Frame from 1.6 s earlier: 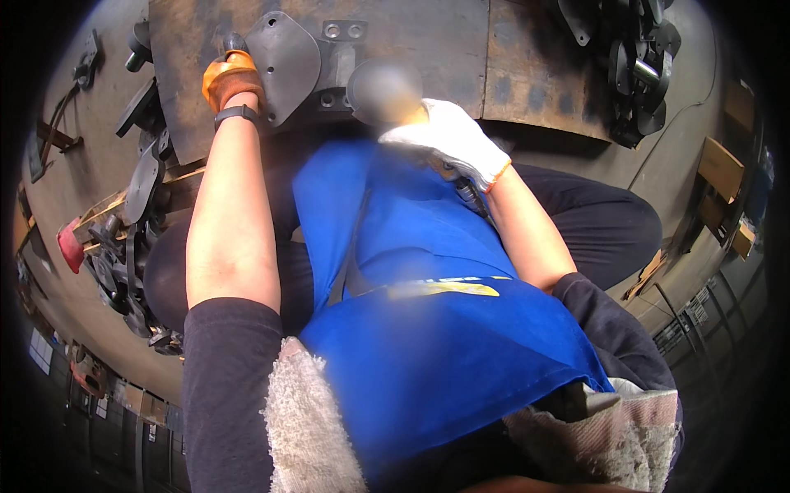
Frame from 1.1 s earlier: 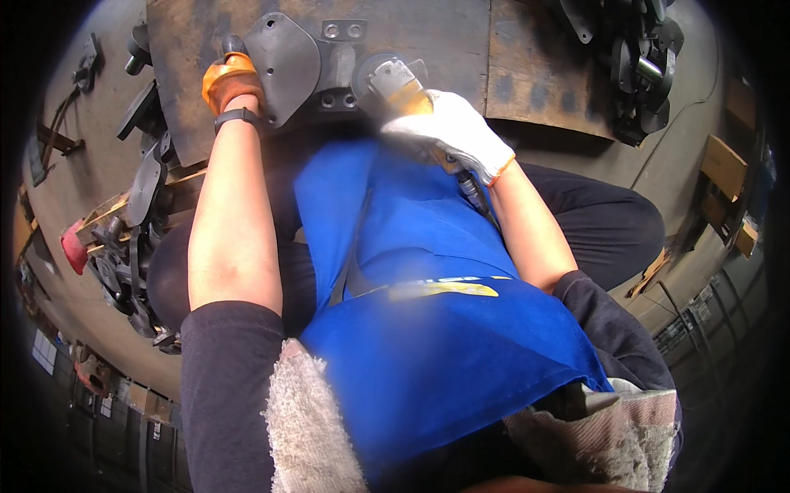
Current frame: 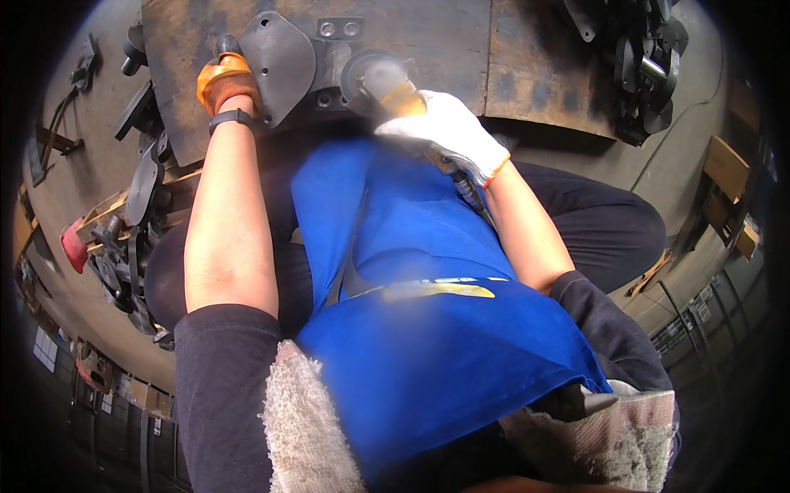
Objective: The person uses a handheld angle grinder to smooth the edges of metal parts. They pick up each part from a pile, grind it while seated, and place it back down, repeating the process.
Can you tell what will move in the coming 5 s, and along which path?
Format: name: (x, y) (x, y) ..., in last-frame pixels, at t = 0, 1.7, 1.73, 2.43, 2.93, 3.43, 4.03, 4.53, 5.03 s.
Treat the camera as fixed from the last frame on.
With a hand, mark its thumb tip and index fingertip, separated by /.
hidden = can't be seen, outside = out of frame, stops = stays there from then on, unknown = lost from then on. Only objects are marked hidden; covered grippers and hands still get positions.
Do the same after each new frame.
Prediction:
yellow angle grinder: (402, 102) (394, 86) (395, 84) (405, 91) (415, 95) (398, 108) (398, 97) (395, 99) (494, 85)
left hand: (246, 46)/(230, 68) (229, 39)/(227, 65) (229, 38)/(227, 65) (229, 39)/(222, 70) (228, 38)/(223, 68) (225, 38)/(223, 68) (222, 45)/(220, 69) (223, 41)/(223, 66) (238, 64)/(229, 70)
right hand: (380, 132)/(398, 130) (374, 110)/(389, 98) (377, 108)/(392, 97) (379, 119)/(395, 107) (390, 121)/(405, 112) (381, 137)/(400, 122) (383, 126)/(399, 110) (383, 119)/(397, 104) (480, 65)/(465, 63)

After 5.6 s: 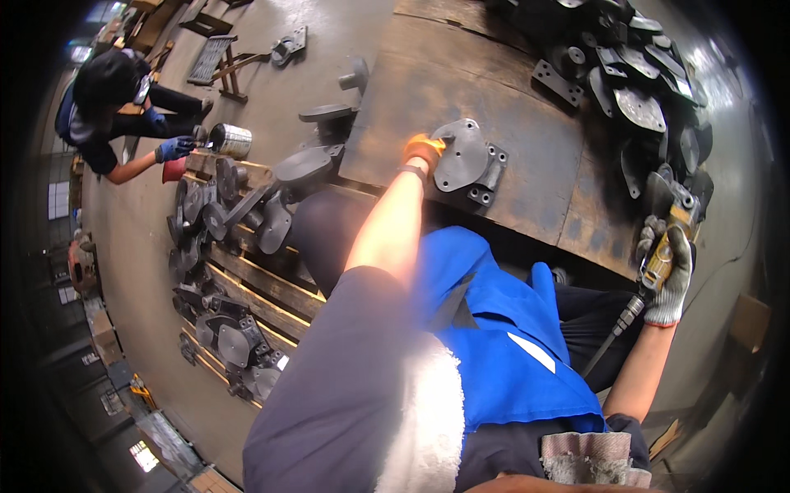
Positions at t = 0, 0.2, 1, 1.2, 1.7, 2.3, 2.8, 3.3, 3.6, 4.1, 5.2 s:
yellow angle grinder: (667, 246) (654, 249) (639, 294) (623, 307) (601, 286) (540, 270) (552, 261) (529, 307) (529, 307) (529, 307) hidden
gray metal bracket with oval plate: (467, 158) (467, 153) (186, 214) (175, 259) (229, 264) (237, 291) stops
left hand: (445, 140)/(431, 140) (450, 134)/(438, 132) (179, 161)/(173, 179) (169, 210)/(162, 226) (239, 279)/(230, 262) (276, 277)/(284, 273) (354, 270)/(359, 264) (306, 236)/(314, 223) (444, 237)/(456, 237) (561, 279)/(559, 272) (535, 315)/(534, 307)
right hand: (672, 228)/(656, 218) (670, 223)/(654, 218) (661, 205)/(649, 196) (657, 201)/(643, 194) (644, 221)/(637, 223) (567, 212)/(568, 214) (558, 221)/(559, 224) (576, 208)/(611, 186) (597, 159)/(579, 134) (584, 144)/(555, 120) (501, 198)/(489, 170)

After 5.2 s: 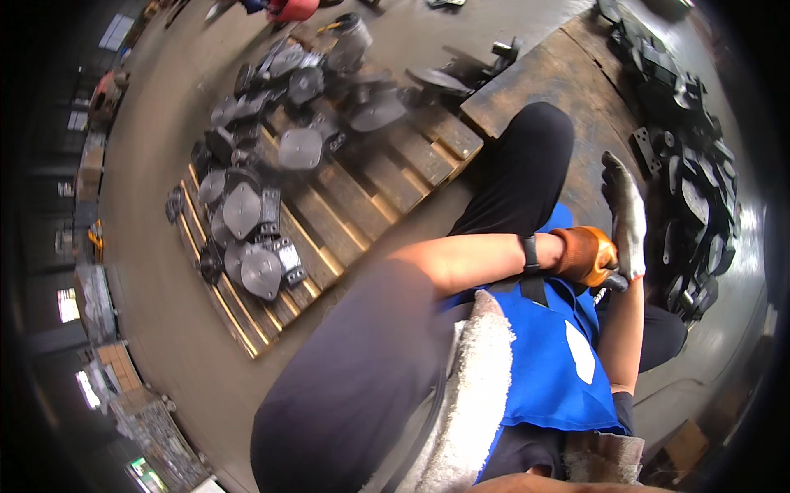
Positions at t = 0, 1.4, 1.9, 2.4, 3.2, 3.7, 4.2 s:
yellow angle grinder: hidden (626, 255) (719, 325) (699, 335) (713, 301) (677, 263) (604, 250)
gray metal bracket with oval plate: (694, 202) (694, 202) (694, 202) (692, 199) (625, 191) (567, 161) (569, 164)
left hand: (609, 279)/(605, 276) (639, 161)/(628, 163) (657, 179)/(645, 182) (687, 184)/(683, 192) (619, 165)/(610, 165) (551, 121)/(545, 134) (563, 128)/(545, 130)
right hand: (625, 174)/(613, 158) (618, 244)/(616, 241) (721, 331)/(721, 307) (710, 331)/(706, 318) (709, 296)/(706, 285) (669, 251)/(662, 252) (597, 243)/(594, 249)

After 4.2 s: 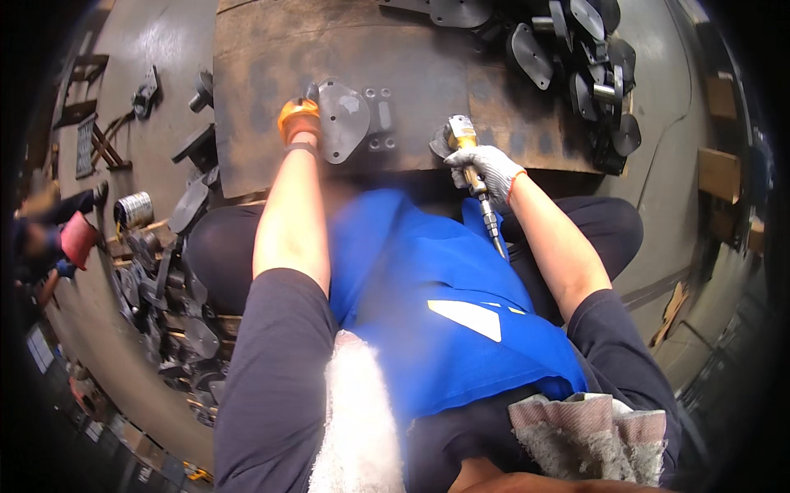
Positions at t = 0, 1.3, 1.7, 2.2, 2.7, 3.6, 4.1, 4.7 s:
yellow angle grinder: (467, 154) (380, 103) (384, 94) (380, 91) (367, 89) (371, 98) (368, 95) (392, 109)
gray metal bracket with oval plate: (346, 121) (325, 122) stops
left hand: (312, 88)/(304, 104) (285, 99)/(298, 115) stops
right hand: (451, 160)/(455, 164) (355, 95)/(377, 118) (357, 97)/(383, 108) (359, 87)/(382, 107) (343, 92)/(371, 103) (345, 88)/(372, 111) (343, 90)/(371, 106) (367, 91)/(383, 119)

